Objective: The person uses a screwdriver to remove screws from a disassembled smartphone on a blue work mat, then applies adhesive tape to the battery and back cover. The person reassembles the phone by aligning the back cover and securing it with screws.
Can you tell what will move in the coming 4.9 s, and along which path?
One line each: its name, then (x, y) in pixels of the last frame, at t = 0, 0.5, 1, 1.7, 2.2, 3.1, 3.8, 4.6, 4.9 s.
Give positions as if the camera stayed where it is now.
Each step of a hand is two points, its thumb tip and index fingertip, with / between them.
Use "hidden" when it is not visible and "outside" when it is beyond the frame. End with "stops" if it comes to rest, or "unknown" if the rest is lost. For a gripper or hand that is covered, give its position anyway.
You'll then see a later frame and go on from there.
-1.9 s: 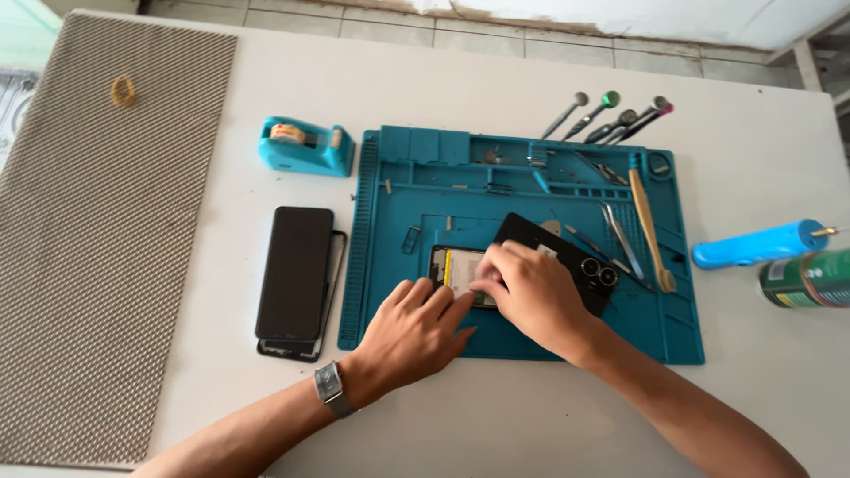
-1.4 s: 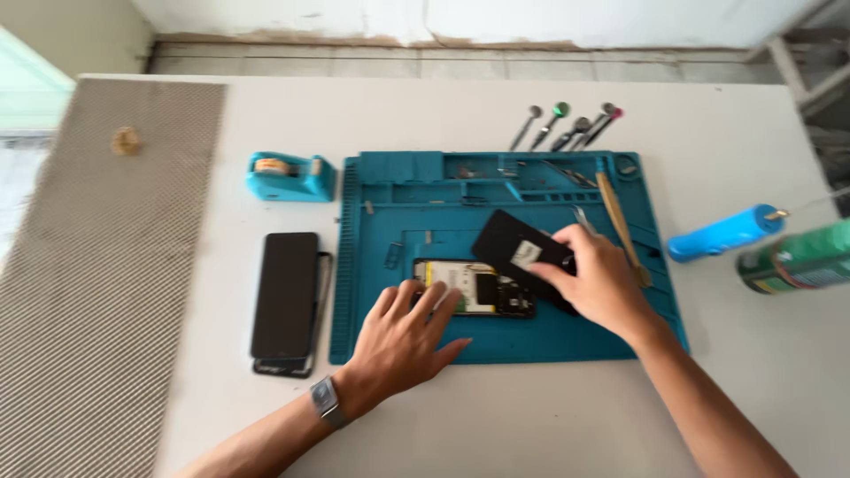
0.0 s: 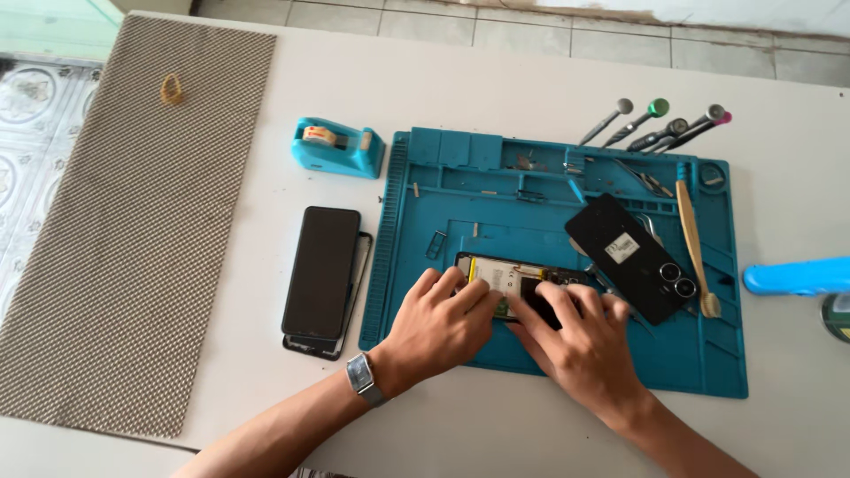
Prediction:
left hand: (484, 312)/(495, 292) (362, 179)/(317, 91) (331, 165)/(326, 121) (327, 161)/(326, 127) (325, 163)/(325, 126) outside (525, 345)/(526, 307) (525, 370)/(528, 303) (527, 371)/(525, 300)
right hand: (514, 332)/(511, 298) (413, 182)/(402, 149) (362, 139)/(360, 135) (376, 140)/(387, 140) (380, 143)/(384, 142) (490, 210)/(495, 210) (555, 290)/(557, 285) (520, 288)/(523, 281) (515, 286)/(521, 278)

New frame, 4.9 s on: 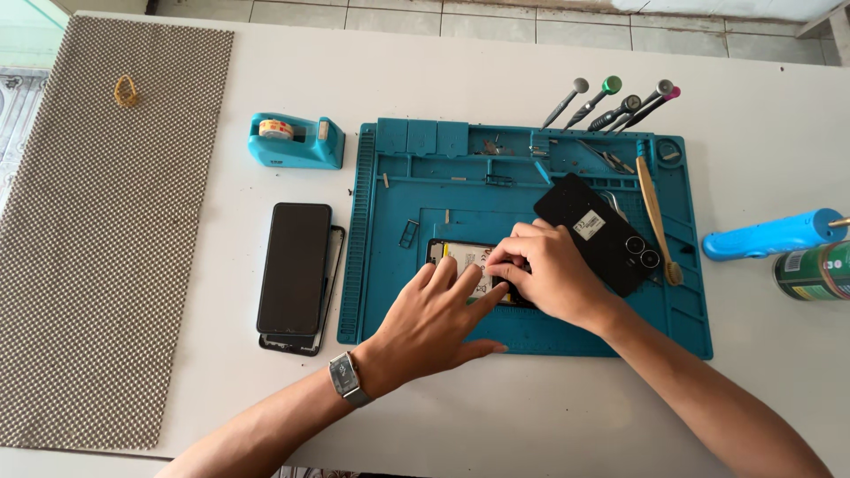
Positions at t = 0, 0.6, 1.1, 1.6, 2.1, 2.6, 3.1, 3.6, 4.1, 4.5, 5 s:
left hand: (502, 353)/(496, 284) (500, 347)/(499, 288) (472, 323)/(449, 282) (446, 283)/(417, 259) (295, 162)/(265, 108) (286, 162)/(273, 115) (298, 167)/(296, 124) (298, 169)/(297, 127) (343, 186)/(322, 145) (486, 313)/(478, 257) (481, 313)/(471, 261)
right hand: (486, 271)/(492, 263) (497, 297)/(481, 275) (489, 284)/(478, 263) (316, 122)/(313, 111) (312, 126)/(324, 128) (312, 127)/(327, 131) (327, 124)/(337, 131) (331, 129)/(335, 131) (450, 161)/(456, 166) (509, 278)/(503, 271) (491, 263)/(490, 261)

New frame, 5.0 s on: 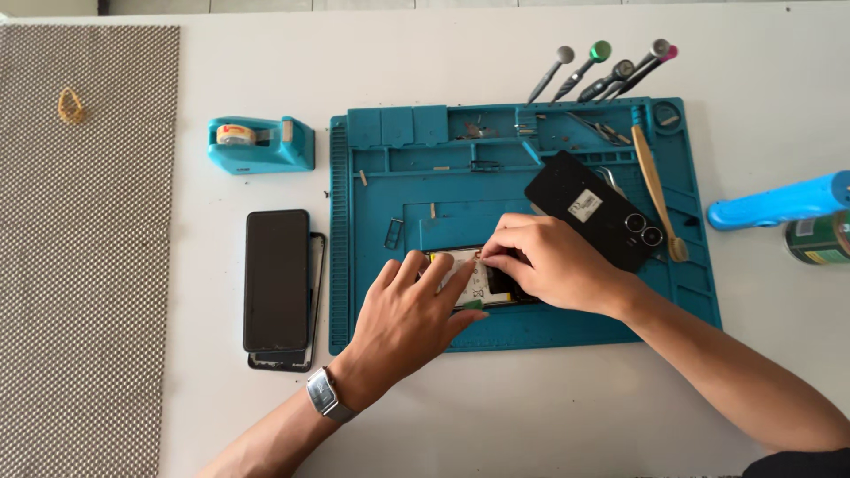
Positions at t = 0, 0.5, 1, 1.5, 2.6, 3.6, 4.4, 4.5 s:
left hand: (481, 318)/(465, 264) (468, 295)/(448, 266) (448, 266)/(446, 249) (465, 265)/(458, 254) (464, 279)/(452, 254) (466, 284)/(458, 262) stops
right hand: (487, 263)/(487, 260) (477, 257)/(481, 255) (476, 262)/(476, 245) (477, 268)/(485, 249) (489, 259)/(495, 247) (486, 258)/(490, 231) (479, 256)/(502, 214) (474, 254)/(502, 214)

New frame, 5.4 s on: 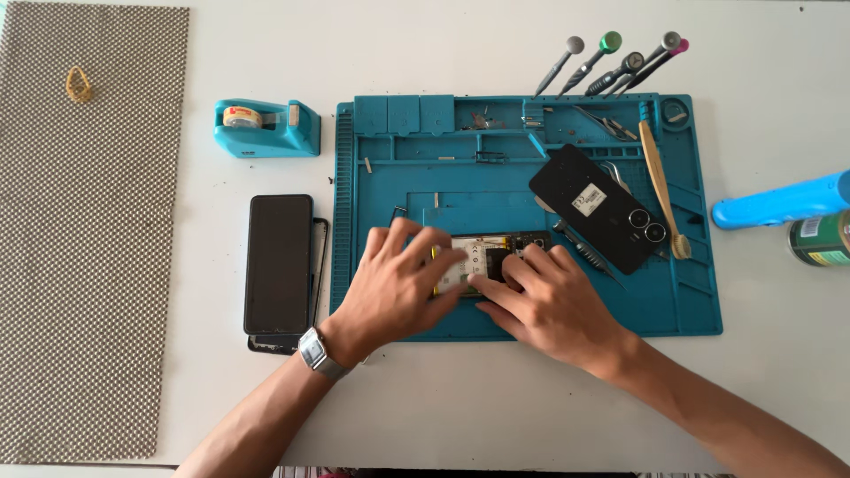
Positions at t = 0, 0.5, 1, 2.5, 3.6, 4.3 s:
left hand: (463, 289)/(459, 258) (483, 321)/(458, 298) (453, 328)/(451, 281) (246, 140)/(254, 102) (463, 288)/(455, 288) (457, 277)/(441, 277)
right hand: (482, 311)/(479, 280) (438, 223)/(425, 198) (269, 120)/(283, 105) (323, 128)/(339, 127) (479, 296)/(483, 295) (482, 289)/(483, 280)

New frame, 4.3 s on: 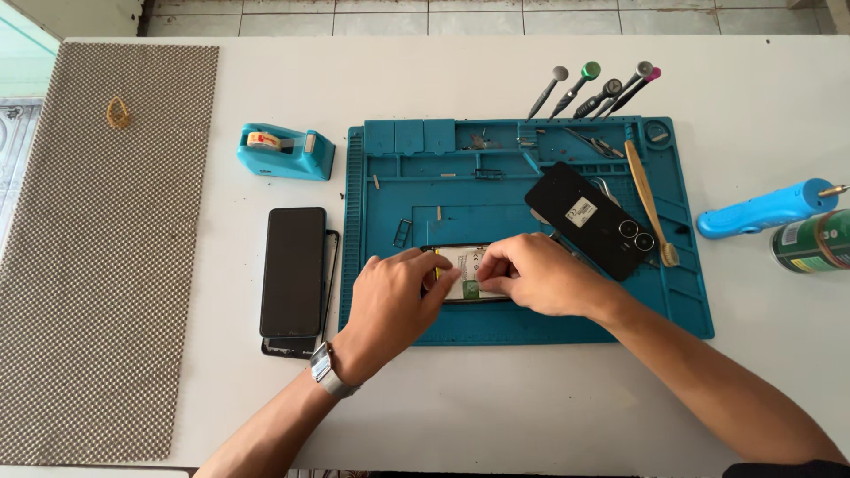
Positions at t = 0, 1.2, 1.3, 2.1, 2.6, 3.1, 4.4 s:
opened smartphone body with exposed battery: (475, 272) (475, 272) (475, 272) (475, 272) (475, 272) (475, 272) (499, 343)
left hand: (457, 276)/(443, 278) (440, 305)/(455, 273) (455, 309)/(454, 277) (483, 318)/(475, 268) (490, 304)/(475, 247) (488, 311)/(471, 235) (490, 306)/(494, 318)
right hand: (482, 290)/(482, 282) (491, 329)/(476, 276) (495, 330)/(488, 278) (520, 318)/(540, 301) (549, 305)/(556, 274) (548, 310)/(562, 262) (564, 295)/(563, 314)

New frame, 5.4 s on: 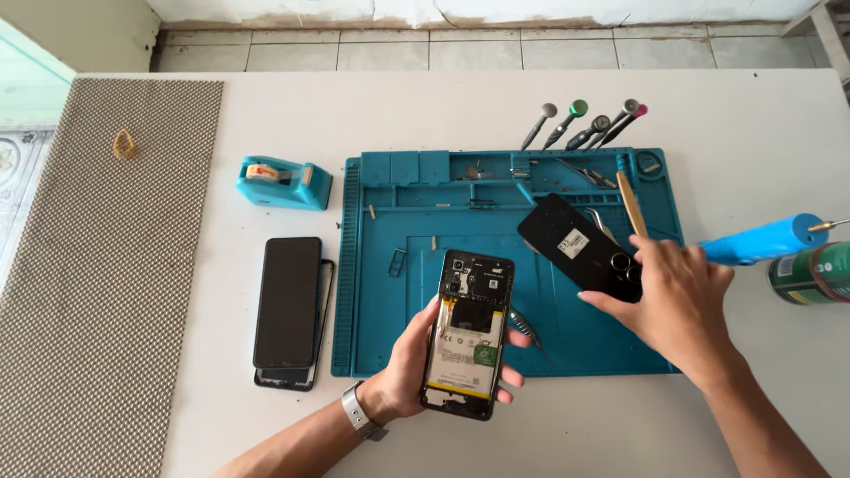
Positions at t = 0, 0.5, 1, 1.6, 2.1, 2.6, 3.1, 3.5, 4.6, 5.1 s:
opened smartphone body with exposed battery: (467, 333) (469, 333) (459, 406) (471, 347) (473, 355) (452, 334) (395, 289) (436, 265) (417, 258) (400, 230)
black phone back cover with white sticker: (583, 250) (645, 267) (474, 339) (470, 343) (474, 353) (453, 334) (394, 288) (436, 264) (416, 257) (398, 231)
left hand: (437, 292)/(508, 298) (462, 339)/(501, 305) (437, 309)/(512, 321) (477, 360)/(501, 325) (467, 398)/(507, 339) (435, 389)/(482, 308) (376, 349)/(431, 241) (420, 285)/(430, 268) (381, 261)/(377, 228) (358, 248)/(362, 214)
right hand: (591, 292)/(637, 247) (670, 269)/(683, 244) (473, 302)/(463, 245) (468, 312)/(461, 259) (478, 277)/(468, 299) (483, 270)/(484, 254) (455, 329)/(444, 371) (499, 275)/(481, 303) (478, 201)/(467, 216) (458, 191)/(450, 198)

